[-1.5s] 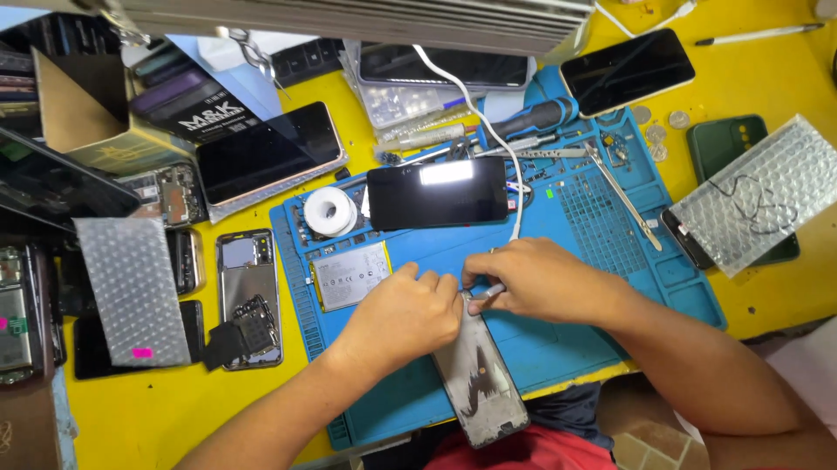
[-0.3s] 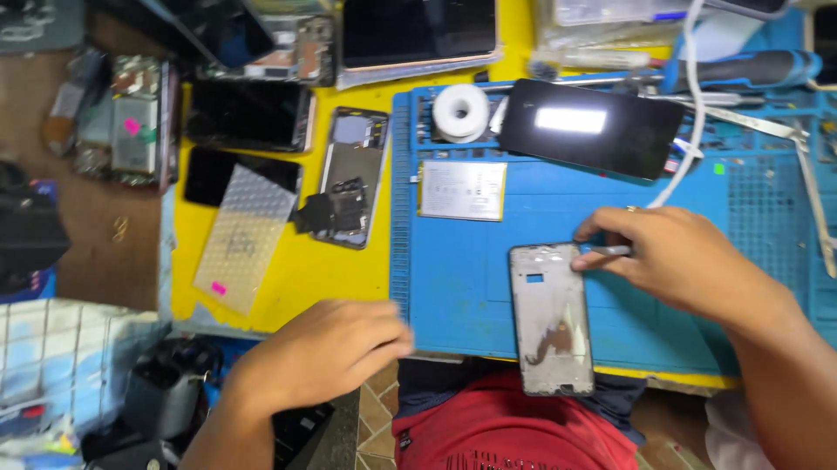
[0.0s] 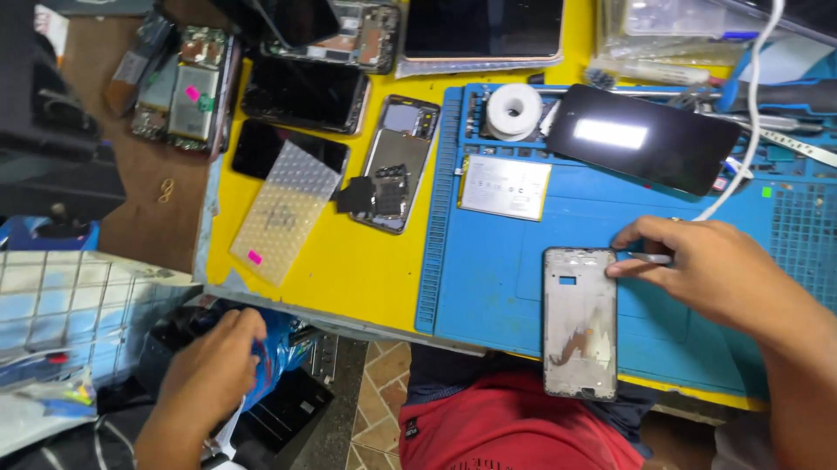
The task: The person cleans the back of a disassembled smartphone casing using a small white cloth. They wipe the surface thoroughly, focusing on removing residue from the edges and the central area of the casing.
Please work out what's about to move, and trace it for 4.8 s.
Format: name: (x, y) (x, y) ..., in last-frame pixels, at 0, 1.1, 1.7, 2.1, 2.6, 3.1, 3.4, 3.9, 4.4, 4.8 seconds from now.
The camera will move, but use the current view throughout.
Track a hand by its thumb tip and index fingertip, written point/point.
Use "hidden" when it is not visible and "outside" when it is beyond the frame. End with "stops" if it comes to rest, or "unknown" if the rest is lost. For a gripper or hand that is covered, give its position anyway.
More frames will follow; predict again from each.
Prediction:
gray metal phone casing frame: (579, 322) (584, 320) (579, 324) (579, 325) (619, 292) (613, 281) (610, 274) (606, 267) (616, 274) (616, 273)
silver craft knife: (650, 258) (661, 250) (720, 216) (764, 186) (789, 158) (673, 243) (618, 283) (610, 282) (619, 298) (619, 298)
bubble wrap pouch with pink sticker: (285, 213) (183, 203) (190, 213) (190, 213) (190, 213) hidden hidden hidden hidden hidden
left hand: (247, 368)/(258, 343) (188, 235)/(158, 203) (347, 237)/(348, 208) (591, 347)/(635, 341) (582, 328)/(634, 251) (532, 322)/(563, 255) (533, 303)/(548, 265) (533, 293)/(557, 250) (540, 313)/(556, 252) (543, 304)/(559, 250)
right hand: (625, 275)/(620, 252) (621, 267)/(628, 246) (665, 226)/(660, 217) (713, 191)/(703, 167) (799, 162)/(775, 115) (630, 290)/(603, 278) (578, 302)/(562, 284) (564, 299)/(556, 282) (567, 311)/(564, 292) (564, 311)/(562, 293)

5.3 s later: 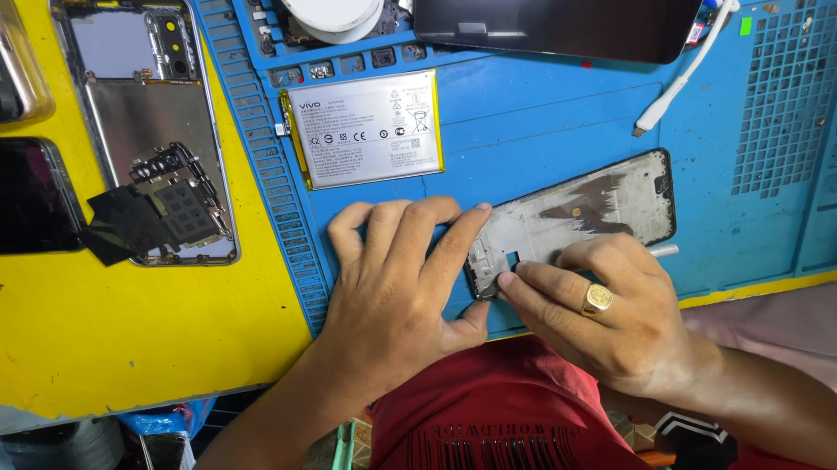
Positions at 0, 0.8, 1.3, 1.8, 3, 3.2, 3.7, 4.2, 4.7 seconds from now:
gray metal phone casing frame: (570, 223) (570, 228) (572, 225) (570, 221) (575, 234) (575, 238) (575, 229) (582, 210) (567, 240)
silver craft knife: (583, 270) (586, 278) (588, 277) (588, 273) (586, 260) (593, 261) (597, 265) (592, 255) (586, 245)
left hand: (486, 293)/(482, 217) (484, 306)/(482, 217) (486, 304)/(481, 215) (478, 309)/(481, 213) (458, 274)/(468, 262) (474, 285)/(463, 297) (486, 291)/(476, 301) (502, 277)/(483, 296) (459, 263)/(466, 288)
right hand: (516, 297)/(509, 279) (515, 296)/(510, 277) (516, 296)/(511, 276) (517, 294)/(509, 273) (536, 261)/(532, 240) (539, 262)/(530, 240) (543, 255)/(535, 240) (560, 255)/(546, 248) (577, 241)/(575, 242)

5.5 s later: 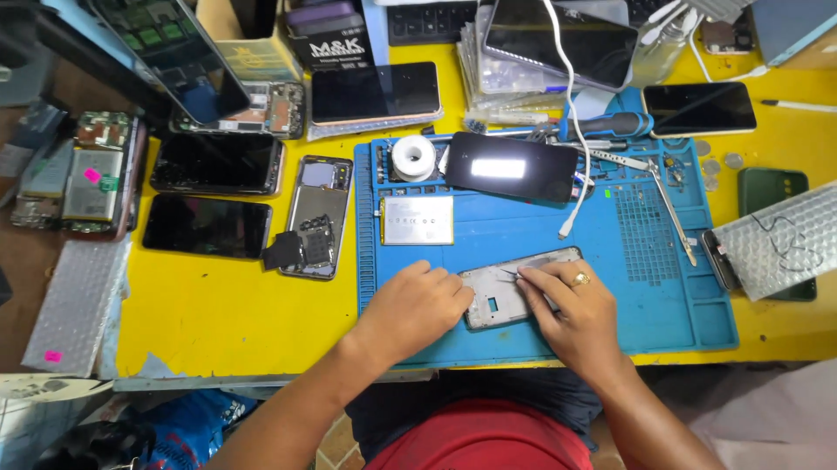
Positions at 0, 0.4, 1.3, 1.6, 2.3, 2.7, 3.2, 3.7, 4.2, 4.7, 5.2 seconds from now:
gray metal phone casing frame: (523, 287) (519, 286) (516, 269) stops
silver craft knife: (530, 278) (528, 279) (520, 292) (525, 294) (526, 296) (526, 294) (526, 291) (522, 284) (519, 281) (518, 279) (517, 274)
left hand: (456, 296)/(454, 302) (456, 287)/(449, 295) (417, 370)/(395, 376) (460, 313)/(452, 291) (471, 320)/(472, 263) (473, 319)/(472, 260) (472, 324)/(472, 260) stops
right hand: (522, 277)/(521, 273) (521, 274)/(516, 269) (502, 307)/(483, 292) (492, 309)/(484, 297) (489, 308)/(484, 298) (490, 307)/(485, 296) (490, 301)/(485, 291) (486, 297)/(481, 285) (484, 294)/(479, 282) (481, 291)/(478, 279) (480, 284)/(476, 272)

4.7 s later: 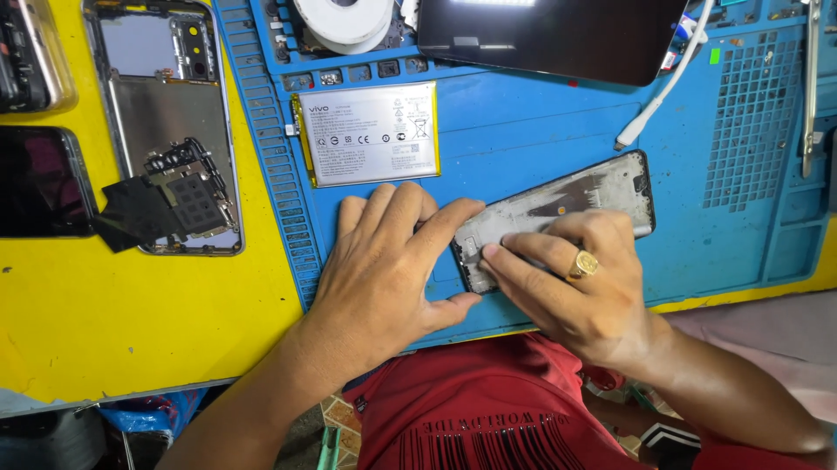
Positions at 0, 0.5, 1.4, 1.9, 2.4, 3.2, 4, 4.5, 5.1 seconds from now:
silver craft knife: (560, 251) (558, 244) (553, 246) (539, 235) (538, 235) (540, 239) stops
right hand: (494, 267)/(490, 250) (493, 256)/(487, 241) (488, 259)/(487, 245) (489, 245)/(488, 226) (483, 240)/(483, 222) (485, 246)/(481, 230) (490, 245)/(494, 226) (484, 239)/(485, 222) (484, 245)/(484, 228)

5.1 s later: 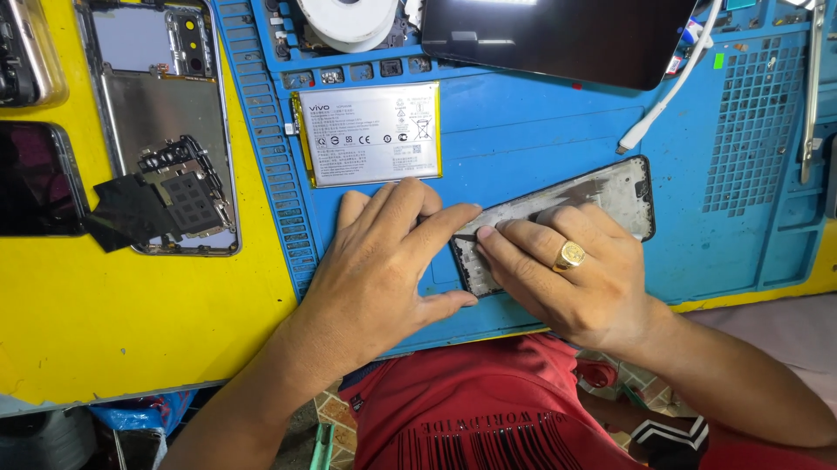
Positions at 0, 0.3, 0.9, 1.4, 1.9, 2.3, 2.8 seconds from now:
silver craft knife: (547, 240) (547, 241) (552, 249) (554, 249) (563, 273) (563, 271) (566, 282)
left hand: (470, 309)/(472, 217) (470, 310)/(472, 216) (469, 309)/(472, 215) (471, 310)/(473, 215) (476, 296)/(475, 213) stops
right hand: (486, 248)/(486, 231) (491, 255)/(487, 237) (493, 265)/(490, 246) (496, 263)/(492, 246) (505, 292)/(501, 273) (505, 291)/(500, 270) (520, 314)/(501, 288)

